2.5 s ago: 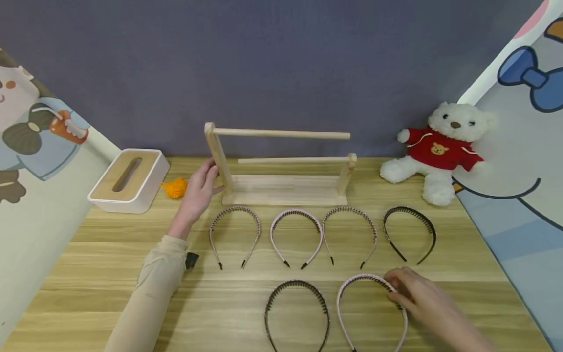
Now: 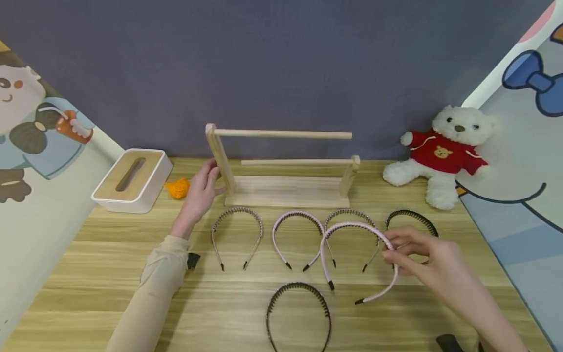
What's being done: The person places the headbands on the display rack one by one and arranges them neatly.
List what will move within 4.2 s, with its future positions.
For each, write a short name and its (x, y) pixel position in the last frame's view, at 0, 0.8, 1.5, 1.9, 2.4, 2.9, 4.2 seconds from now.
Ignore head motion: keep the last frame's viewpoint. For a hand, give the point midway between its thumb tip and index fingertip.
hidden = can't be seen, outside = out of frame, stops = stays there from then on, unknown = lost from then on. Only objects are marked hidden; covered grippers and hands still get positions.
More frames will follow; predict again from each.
pale pink toothed headband: (359, 258) (361, 214) (364, 185) (370, 167) (362, 156) (352, 148) (303, 139)
right hand: (387, 250) (383, 217) (385, 192) (391, 175) (381, 159) (368, 151) (313, 141)

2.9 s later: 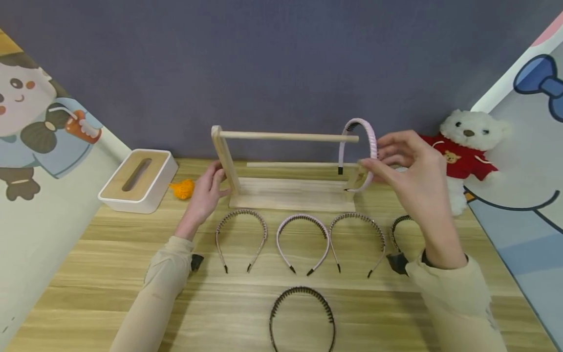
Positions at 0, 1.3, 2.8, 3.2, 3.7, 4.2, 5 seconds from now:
pale pink toothed headband: (359, 152) (309, 142) (245, 140) (235, 141) (231, 146) (233, 154) (231, 155)
right hand: (375, 155) (319, 144) (243, 142) (231, 141) (226, 146) (226, 141) (252, 160)

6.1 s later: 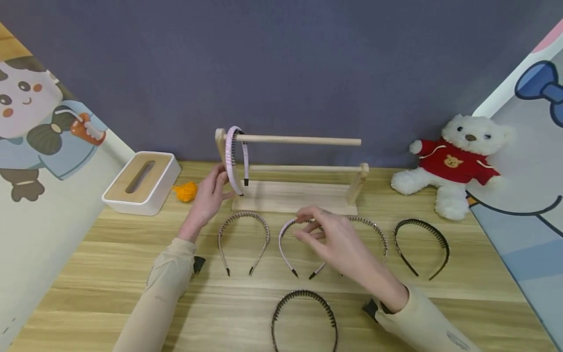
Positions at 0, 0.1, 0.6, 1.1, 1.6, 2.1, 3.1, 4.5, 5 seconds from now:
dark headband with purple glitter: (304, 321) (304, 321) (304, 321) (304, 321) (304, 321) (303, 320) (306, 317) (327, 263) (340, 235)
right hand: (296, 227) (299, 235) (309, 267) (313, 290) (314, 298) (314, 301) (320, 301) (346, 246) (359, 226)

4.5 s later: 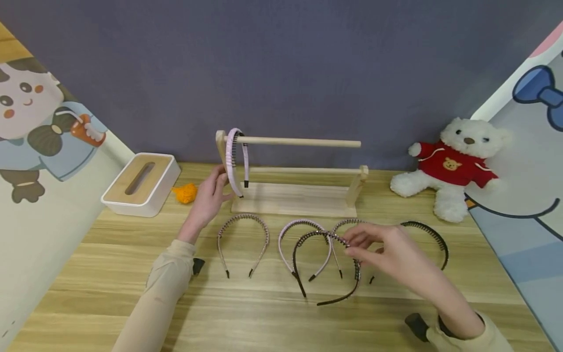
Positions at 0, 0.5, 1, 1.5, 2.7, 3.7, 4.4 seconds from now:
dark headband with purple glitter: (327, 265) (341, 237) (354, 220) (366, 200) (379, 173) (365, 157) (337, 150)
right hand: (346, 248) (359, 228) (372, 213) (382, 196) (400, 168) (382, 150) (349, 143)

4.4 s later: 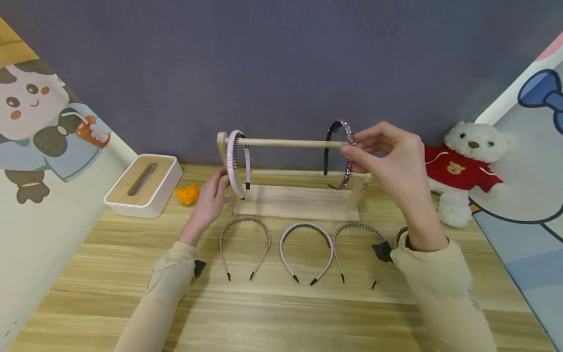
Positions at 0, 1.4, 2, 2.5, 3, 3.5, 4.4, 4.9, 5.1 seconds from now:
dark headband with purple glitter: (340, 153) (280, 147) (268, 152) (262, 159) stops
right hand: (351, 145) (282, 144) (265, 147) (257, 153) (256, 150) (261, 144) (323, 163) (357, 177) (371, 183)

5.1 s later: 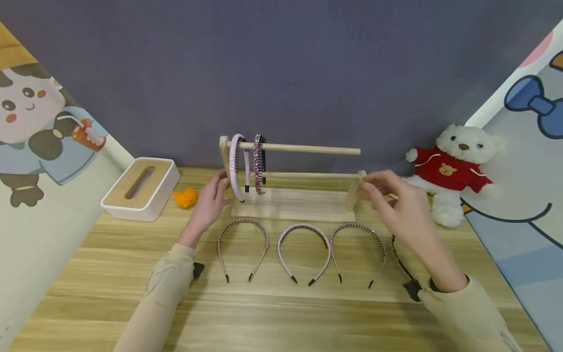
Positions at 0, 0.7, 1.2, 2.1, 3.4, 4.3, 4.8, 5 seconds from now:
thin black toothed headband: (411, 257) (411, 257) (411, 257) (419, 254) (420, 253) (416, 241) (414, 232) (412, 226)
right hand: (368, 184) (408, 205) (436, 229) (446, 241) (446, 243) (445, 232) (443, 222) (442, 218)

